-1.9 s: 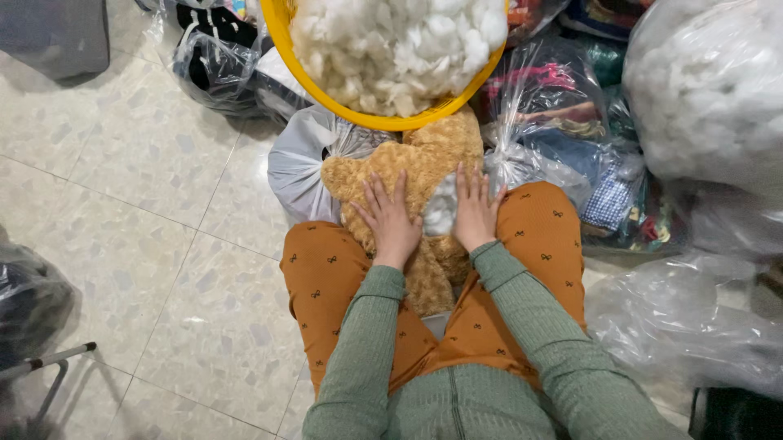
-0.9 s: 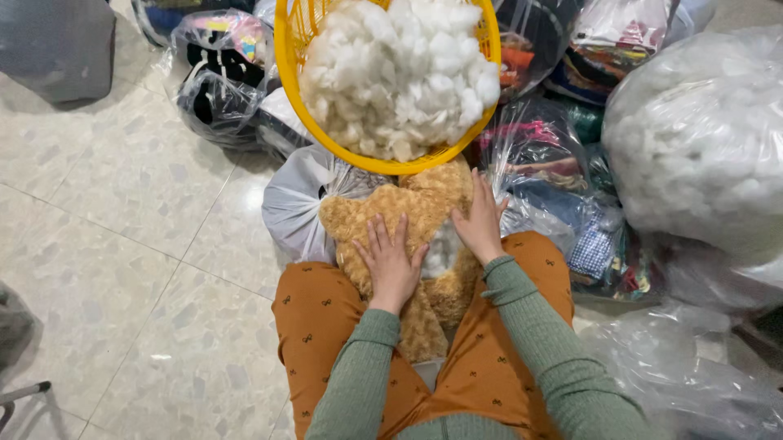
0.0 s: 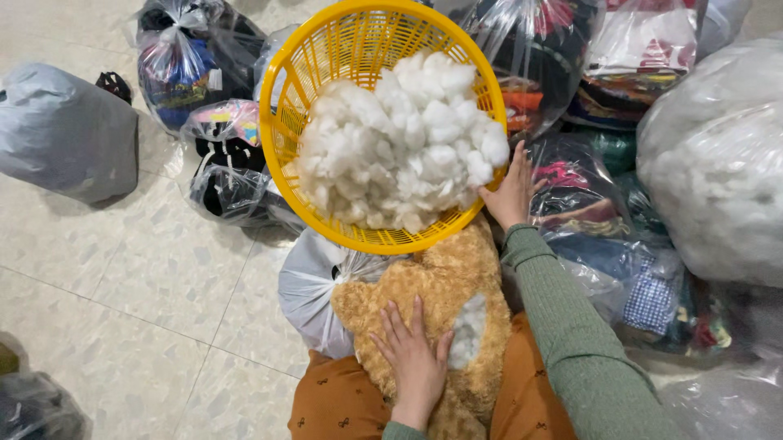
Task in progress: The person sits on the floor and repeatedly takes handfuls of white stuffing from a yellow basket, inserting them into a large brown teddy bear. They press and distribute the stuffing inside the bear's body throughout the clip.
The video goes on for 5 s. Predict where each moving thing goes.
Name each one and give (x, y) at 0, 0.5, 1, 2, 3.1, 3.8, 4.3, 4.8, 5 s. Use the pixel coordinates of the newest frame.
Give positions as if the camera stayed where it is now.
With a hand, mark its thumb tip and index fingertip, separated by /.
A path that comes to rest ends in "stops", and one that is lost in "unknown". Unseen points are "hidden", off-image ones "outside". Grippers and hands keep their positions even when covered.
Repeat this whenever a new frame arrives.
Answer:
large brown teddy bear: (436, 310) (435, 307) (430, 320) (431, 333) (438, 322) (435, 318) (434, 319) stops
small clump of white stuffing: (491, 149) (483, 165) (475, 196) (472, 358) (472, 342) (469, 339) (472, 348) hidden hidden
left hand: (449, 334)/(414, 299) (449, 328)/(414, 295) (447, 334)/(415, 299) (467, 377)/(459, 364) (470, 363)/(412, 317) (457, 360)/(409, 313) (444, 357)/(422, 311) (455, 358)/(412, 314) (452, 356)/(409, 313)
right hand: (475, 189)/(525, 141) (480, 190)/(489, 162) (480, 218)/(491, 187) (478, 348)/(481, 335) (478, 354)/(499, 286) (483, 341)/(497, 280) (455, 356)/(497, 286) (473, 354)/(493, 291) (473, 362)/(475, 318)

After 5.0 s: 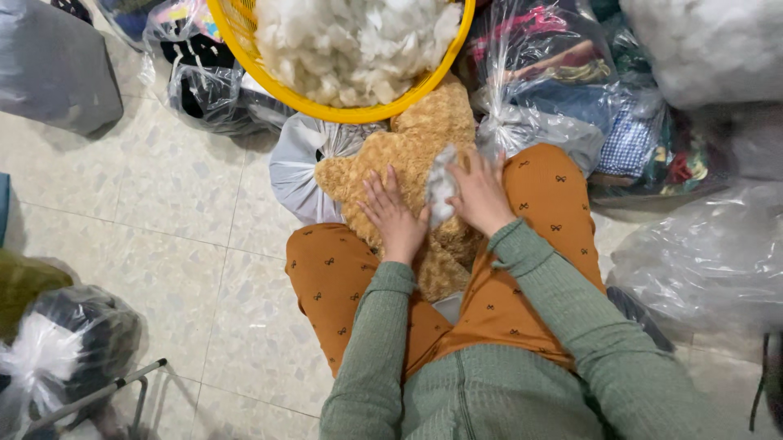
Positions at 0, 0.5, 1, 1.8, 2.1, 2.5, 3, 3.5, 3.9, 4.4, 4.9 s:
large brown teddy bear: (410, 177) (411, 173) (409, 172) (412, 174) (409, 175) (411, 174) (406, 187) (404, 184) (396, 199) (393, 197) (400, 185)
left hand: (432, 204)/(385, 167) (422, 204)/(380, 174) (425, 202)/(385, 173) (426, 199)/(386, 172) (425, 197)/(385, 172) (410, 203)/(389, 170) (357, 205)/(341, 188) (357, 202)/(348, 195) (408, 231)/(394, 223) (372, 219)/(376, 226) (415, 219)/(416, 222)
right hand: (450, 205)/(448, 165) (464, 219)/(464, 212) (452, 225)/(443, 198) (447, 198)/(445, 162) (442, 180)/(472, 136) (464, 189)/(475, 145) (437, 187)/(444, 134) (463, 203)/(462, 193) (462, 210)/(440, 190) (436, 196)/(437, 170) (444, 233)/(453, 172)

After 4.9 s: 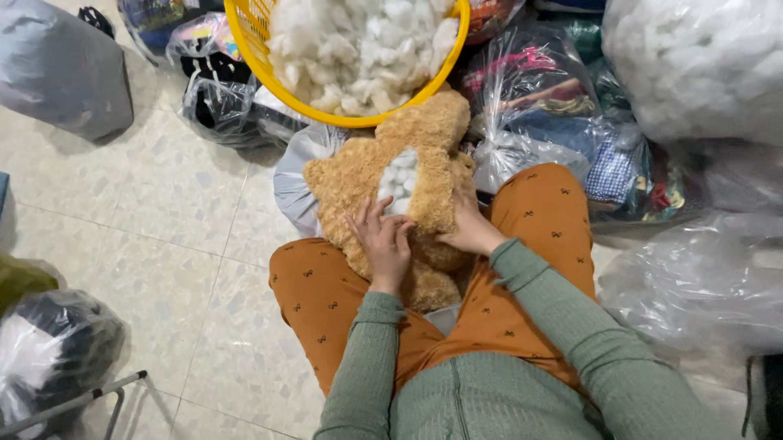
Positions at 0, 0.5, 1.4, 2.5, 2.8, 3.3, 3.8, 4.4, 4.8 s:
large brown teddy bear: (394, 192) (397, 191) (398, 188) (415, 181) (414, 179) (415, 182) (408, 184) (402, 183) (396, 188)
left hand: (407, 222)/(408, 225) (403, 216)/(344, 193) (398, 238)/(352, 218) (411, 245)/(369, 236) (417, 234)/(412, 230) (401, 225)/(380, 227) (291, 103)/(291, 103) (311, 101)/(286, 128) (226, 169)/(238, 129)
right hand: (435, 240)/(444, 183) (432, 224)/(433, 203) (429, 226)/(421, 215) (472, 161)/(465, 154) (481, 158)/(475, 151) (475, 167)/(472, 157) (443, 175)/(451, 146) (431, 208)/(425, 163) (432, 203)/(428, 157)

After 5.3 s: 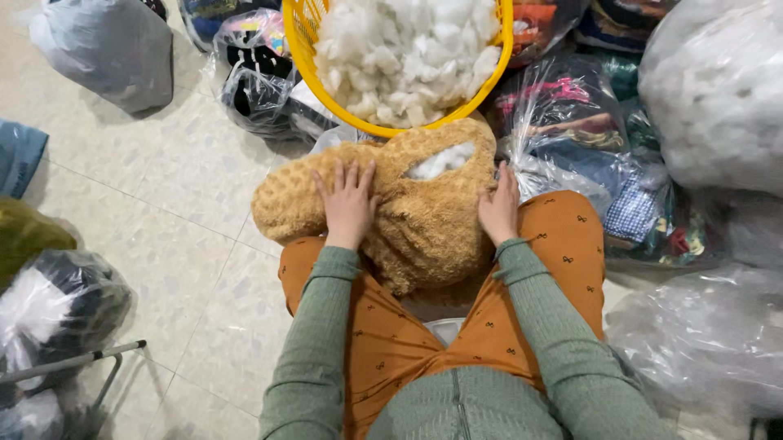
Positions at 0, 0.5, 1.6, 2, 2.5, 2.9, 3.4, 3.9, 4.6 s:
large brown teddy bear: (422, 205) (408, 213) (421, 215) (418, 209) stops
left hand: (374, 195)/(370, 162) (342, 202)/(341, 194) (334, 200)/(337, 190) (337, 193)/(333, 177) (386, 201)/(375, 207) (393, 178)/(354, 148) (357, 164)/(352, 153) (363, 175)/(354, 146) (368, 176)/(352, 149)
right hand: (481, 185)/(505, 156) (454, 209)/(466, 217) (480, 175)/(489, 181) (482, 163)/(496, 161) (424, 202)/(427, 192) (423, 200)/(426, 196) (423, 195)/(425, 191) (401, 210)/(402, 190) (408, 198)/(406, 181)

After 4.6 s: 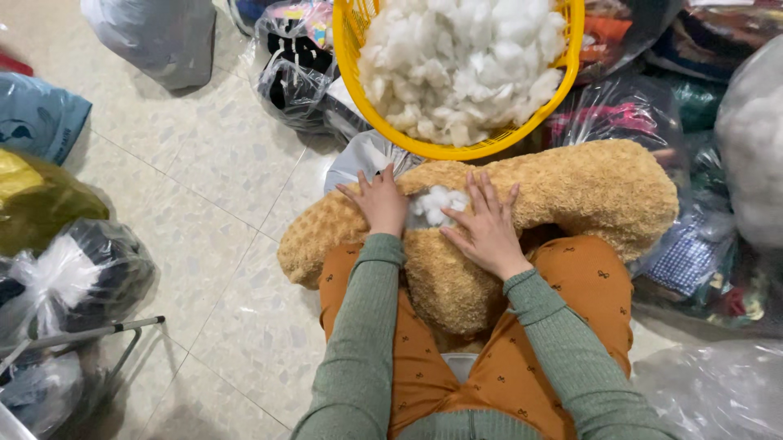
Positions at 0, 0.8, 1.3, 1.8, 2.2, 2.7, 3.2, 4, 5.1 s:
large brown teddy bear: (453, 240) (461, 237) (474, 237) (493, 220) (504, 217) (493, 225) (471, 226) (444, 241) (442, 236)
handful of white stuffing: hidden hidden hidden hidden (508, 62) (497, 67) (441, 117) (417, 208) (419, 209)
left hand: (403, 196)/(389, 165) (436, 188)/(419, 164) (450, 161)/(448, 139) (493, 122)/(502, 84) (512, 103)/(532, 46) (489, 86)/(493, 77) (414, 135)/(412, 120) (418, 218)/(403, 200) (415, 210)/(389, 163)
right hand: (444, 230)/(444, 210) (471, 189)/(481, 158) (478, 180)/(491, 152) (488, 175)/(500, 148) (487, 176)/(499, 157) (485, 175)/(490, 166) (488, 164)/(490, 158) (431, 225)/(436, 224) (433, 223)/(435, 217)

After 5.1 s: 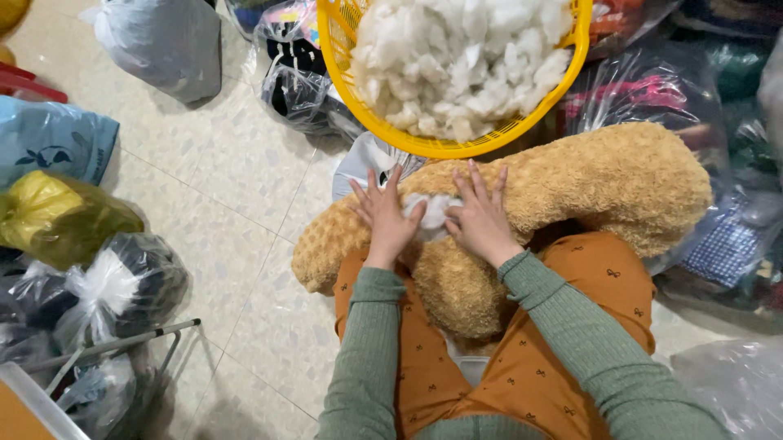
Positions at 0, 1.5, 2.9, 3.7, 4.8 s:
left hand: (427, 213)/(397, 167) (430, 221)/(398, 172) (387, 195)/(377, 185) (418, 212)/(382, 181) (412, 197)/(395, 183)
right hand: (447, 225)/(450, 219) (444, 223)/(437, 181) (415, 241)/(415, 206) (448, 234)/(449, 224) (456, 217)/(466, 180)

